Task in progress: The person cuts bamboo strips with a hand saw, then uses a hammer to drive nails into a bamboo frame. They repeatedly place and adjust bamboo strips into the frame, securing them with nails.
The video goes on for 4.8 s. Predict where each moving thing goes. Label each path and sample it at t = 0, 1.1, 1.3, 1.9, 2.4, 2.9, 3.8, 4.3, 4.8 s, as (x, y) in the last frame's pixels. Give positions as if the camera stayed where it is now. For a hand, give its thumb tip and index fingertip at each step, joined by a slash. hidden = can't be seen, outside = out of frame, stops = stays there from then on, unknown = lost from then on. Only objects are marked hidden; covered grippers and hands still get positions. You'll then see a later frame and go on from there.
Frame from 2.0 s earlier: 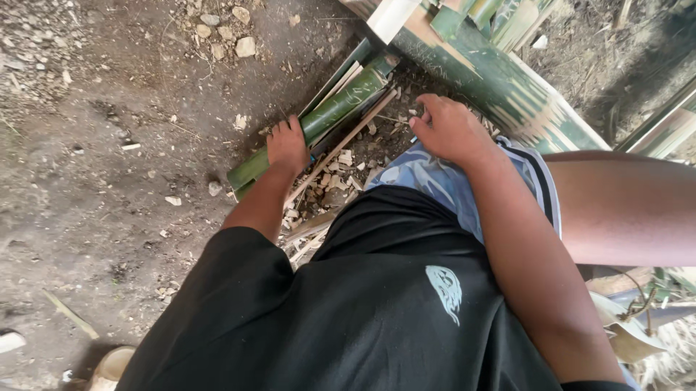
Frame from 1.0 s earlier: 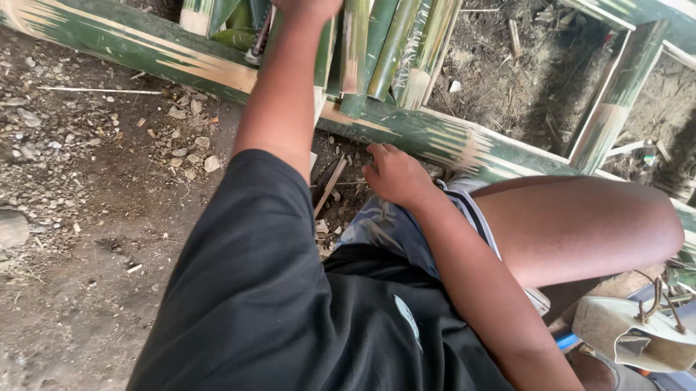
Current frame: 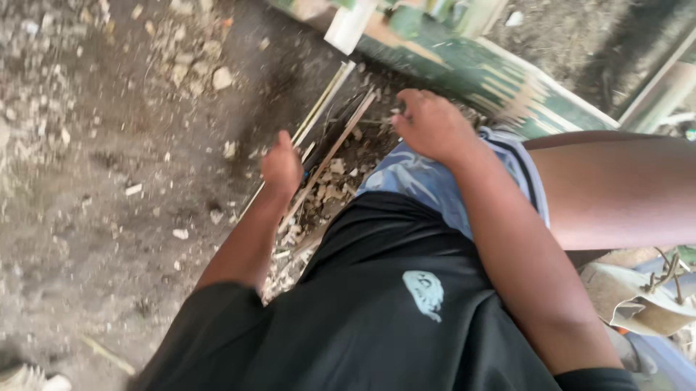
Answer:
red and black claw hammer: outside outside outside outside outside outside (650, 204) stops
small stack of split bamboo slats: (299, 139) outside outside stops
bamboo slat with green back and pale inside: hidden outside outside outside outside outside outside (678, 153) (666, 127)
left hand: (292, 148)/(284, 142) outside outside outside outside outside outside (629, 134)/(647, 117) (671, 128)/(655, 118)
right hand: (396, 120)/(401, 98) (473, 69)/(492, 34) (472, 66)/(490, 31) (450, 63)/(461, 36) (684, 34)/outside outside (614, 178)/(631, 173) (673, 217)/outside (634, 194)/(639, 197)

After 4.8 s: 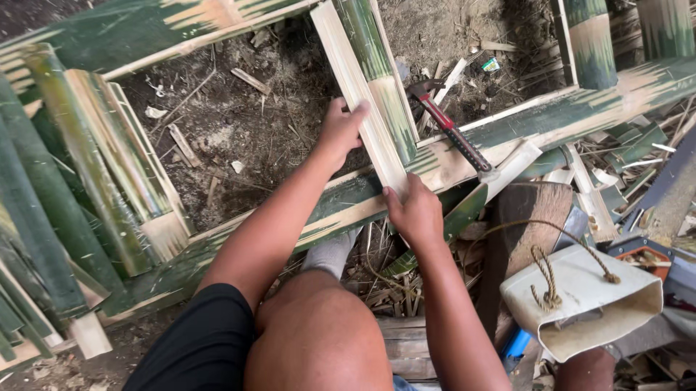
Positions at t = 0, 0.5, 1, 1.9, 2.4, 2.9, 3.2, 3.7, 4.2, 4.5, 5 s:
bamboo slat with green back and pale inside: (359, 100) (345, 118) (298, 169) (302, 164) (293, 172) (293, 171) (300, 121) (371, 117) (373, 123) stops
left hand: (355, 104)/(346, 104) (341, 117)/(342, 113) (275, 173)/(287, 167) (287, 170)/(300, 168) (276, 174)/(286, 176) (277, 175)/(288, 177) (293, 131)/(292, 129) (376, 116)/(376, 117) (380, 113)/(365, 78) (393, 129)/(393, 112) (389, 145)/(394, 128)
right hand: (388, 191)/(408, 174) (404, 198)/(409, 183) (390, 160)/(402, 129) (397, 147)/(409, 121) (383, 170)/(384, 129) (377, 161)/(376, 127) (392, 178)/(400, 175) (411, 200)/(404, 220) (407, 195)/(400, 211) (409, 194)/(401, 211) (404, 202)/(408, 212)

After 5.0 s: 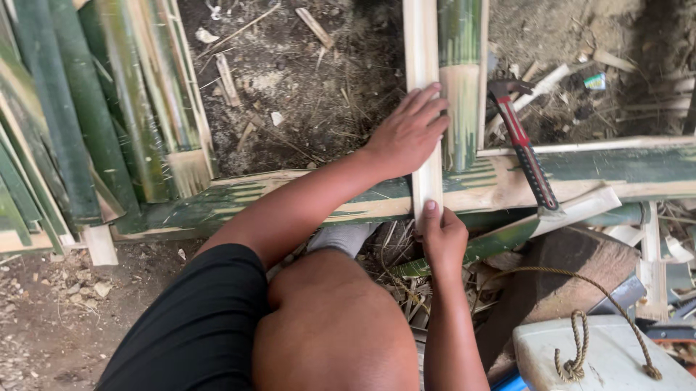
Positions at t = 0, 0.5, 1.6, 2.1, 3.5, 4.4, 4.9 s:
bamboo slat with green back and pale inside: (424, 103) (402, 100) (365, 239) (365, 239) (236, 96) (302, 108) hidden
bundle of split bamboo slats: hidden hidden hidden hidden (101, 108) (75, 128) outside
left hand: (432, 133)/(444, 114) (299, 184)/(297, 161) (175, 182)/(176, 165) (152, 210)/(152, 198) (152, 127)/(47, 105) (98, 152)/(57, 100) (297, 155)/(269, 45)
right hand: (429, 202)/(429, 212) (386, 204)/(432, 179) (370, 323)/(395, 305) (344, 254)/(368, 220) (236, 133)/(240, 113) (270, 160)/(293, 138) (171, 109)/(205, 34)

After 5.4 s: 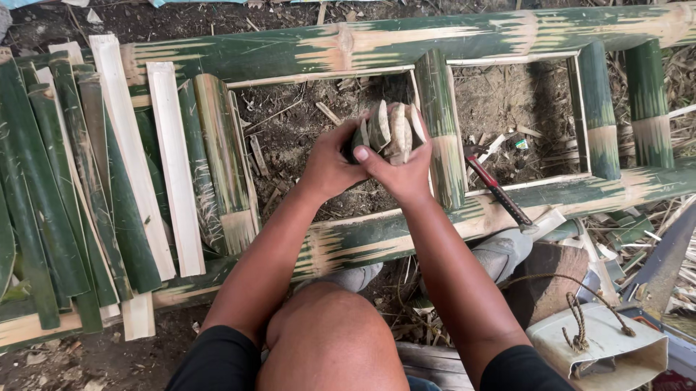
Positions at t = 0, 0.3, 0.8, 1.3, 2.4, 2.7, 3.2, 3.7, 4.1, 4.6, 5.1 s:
bunch of green bamboo strips: (46, 195) (46, 195) (46, 195) (46, 195) (46, 195) (46, 195) (46, 195) (46, 195) (46, 195) (46, 195) (61, 198)
bundle of split bamboo slats: (385, 135) (378, 137) (388, 136) (399, 139) (404, 138) (402, 145) (318, 154) outside outside (185, 319) (185, 319)
bundle of curved bamboo slats: hidden hidden hidden hidden hidden hidden hidden hidden hidden (146, 207) (134, 184)
left hand: (380, 165)/(374, 119) (381, 170)/(368, 120) (385, 185)/(378, 132) (387, 193)/(381, 149) (357, 156)/(337, 120) (381, 192)/(373, 147) (299, 222)/(262, 179) outside outside (118, 294)/(88, 292) (104, 206)/(47, 201)
right hand: (358, 153)/(382, 105) (352, 166)/(381, 106) (355, 164)/(379, 115) (377, 147)/(389, 106) (397, 118)/(419, 94) (389, 143)/(400, 117) (286, 227)/(290, 137) outside (157, 367)/(152, 343) (186, 212)/(196, 187) (177, 196)/(186, 177)

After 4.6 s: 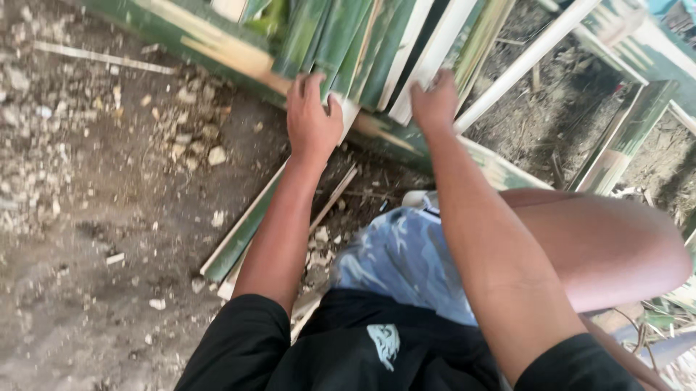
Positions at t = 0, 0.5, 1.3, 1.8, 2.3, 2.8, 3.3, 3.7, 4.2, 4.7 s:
bunch of green bamboo strips: (321, 38) outside hidden hidden hidden hidden hidden hidden hidden hidden
bundle of curved bamboo slats: (386, 49) (394, 21) outside outside outside outside outside outside (666, 145) (660, 136)
pale narrow bamboo slat: (527, 63) (527, 63) (527, 63) (527, 63) (527, 63) (527, 63) (553, 70) (595, 106) (666, 124) (659, 115)
left hand: (332, 100)/(322, 78) (368, 17)/outside outside (679, 69)/outside (689, 171)/outside (665, 165)/(692, 122) (554, 93)/(550, 55) (616, 121)/(631, 114) (617, 155)/(651, 123) (597, 147)/(620, 121)
right hand: (414, 81)/(438, 68) (423, 62)/(440, 53) (446, 6)/outside outside outside (695, 139)/outside (684, 136)/outside (682, 136)/outside (674, 137)/outside (679, 132)/outside

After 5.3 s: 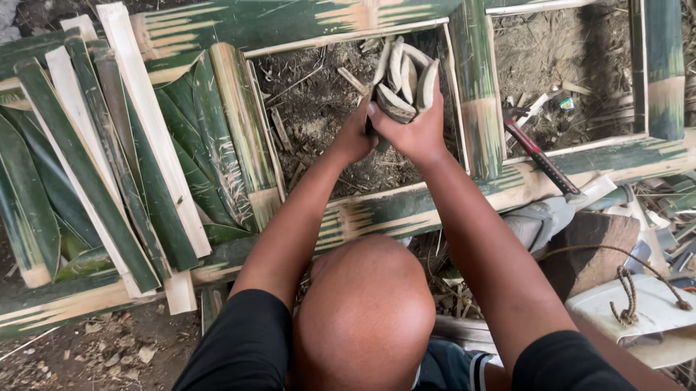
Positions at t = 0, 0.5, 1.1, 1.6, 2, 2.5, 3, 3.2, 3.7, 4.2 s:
pale narrow bamboo slat: (381, 67) (384, 68) (387, 78) (387, 83) (386, 83) (384, 76) (379, 67) (378, 78) (382, 75) (378, 72)
left hand: (375, 132)/(382, 88) (378, 133)/(382, 93) (382, 131)/(383, 92) (375, 134)/(381, 96) (376, 134)/(382, 96) (385, 133)/(382, 84) (410, 124)/(385, 71) (411, 129)/(385, 75) stops
right hand: (372, 101)/(400, 54) (373, 104)/(388, 78) (378, 106)/(394, 76) (383, 108)/(414, 66) (380, 107)/(411, 65) (376, 110)/(410, 57) (364, 128)/(403, 47) (397, 115)/(420, 29) (389, 92)/(401, 35) (383, 92)/(396, 39)

